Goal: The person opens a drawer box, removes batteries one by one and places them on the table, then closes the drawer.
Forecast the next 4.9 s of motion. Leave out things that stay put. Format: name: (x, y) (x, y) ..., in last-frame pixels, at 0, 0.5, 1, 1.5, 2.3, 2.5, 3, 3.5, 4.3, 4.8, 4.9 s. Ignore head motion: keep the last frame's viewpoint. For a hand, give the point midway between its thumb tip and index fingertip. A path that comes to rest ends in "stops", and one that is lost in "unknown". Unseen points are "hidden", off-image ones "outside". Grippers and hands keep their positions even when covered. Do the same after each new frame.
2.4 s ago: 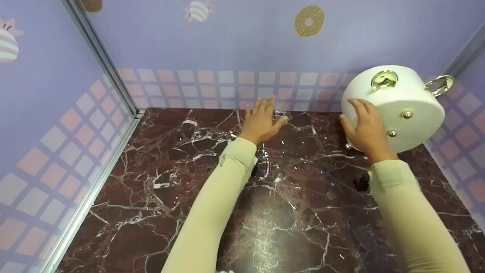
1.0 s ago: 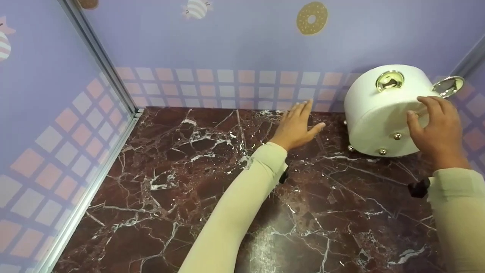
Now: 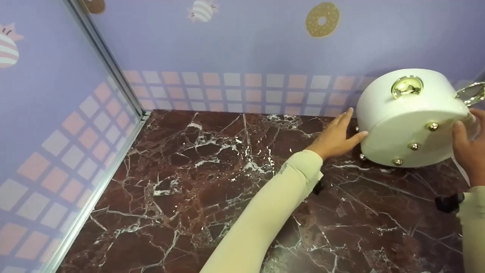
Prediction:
round white drawer box with gold ears and knobs: (412, 118) (410, 118) (411, 117) (413, 118) (413, 117) (412, 117) (398, 119) (375, 121) (335, 126) (306, 127) (301, 127)
left hand: (358, 117) (362, 116) (367, 112) (375, 114) (376, 114) (374, 114) (360, 116) (338, 119) (296, 125) (267, 126) (261, 126)

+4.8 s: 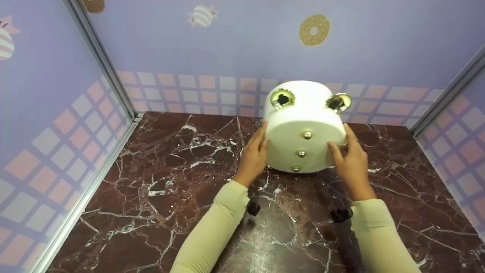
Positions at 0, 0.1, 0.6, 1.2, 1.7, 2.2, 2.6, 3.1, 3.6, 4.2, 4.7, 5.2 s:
round white drawer box with gold ears and knobs: (302, 127) (298, 126) (278, 125) (274, 125) stops
left hand: (264, 126) (259, 126) (239, 126) (234, 128) (235, 125) (240, 132) stops
right hand: (335, 130) (329, 130) (309, 130) (305, 130) (306, 131) (306, 132) (306, 133) (307, 135) (309, 139) (298, 143) (285, 139) (274, 135)

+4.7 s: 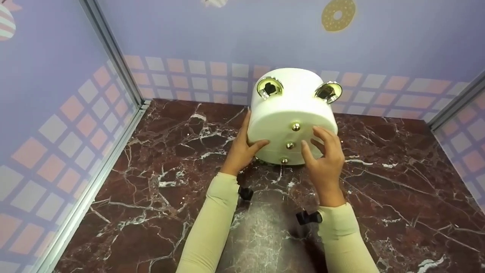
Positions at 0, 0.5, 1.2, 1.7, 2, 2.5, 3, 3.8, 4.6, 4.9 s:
right hand: (306, 132) (294, 127) (289, 124) (289, 122) (290, 121) (290, 122) (291, 129) (293, 144) (291, 151) (291, 152)

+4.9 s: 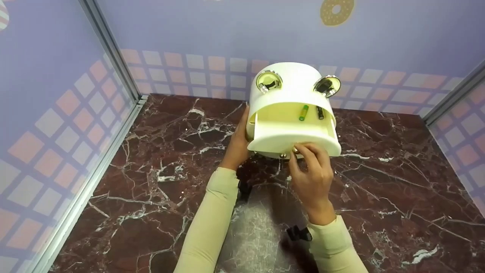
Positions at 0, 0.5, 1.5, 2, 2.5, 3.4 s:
right hand: (290, 145) (295, 147) (331, 118) (322, 115) (307, 125) unknown

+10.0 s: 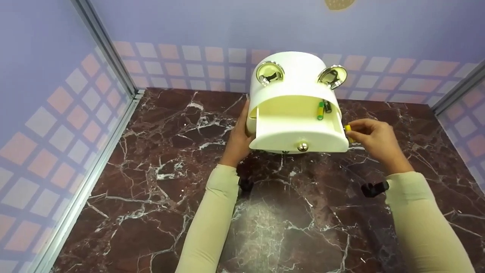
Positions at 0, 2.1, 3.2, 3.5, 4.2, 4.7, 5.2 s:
yellow battery: (349, 133) hidden (335, 153) stops

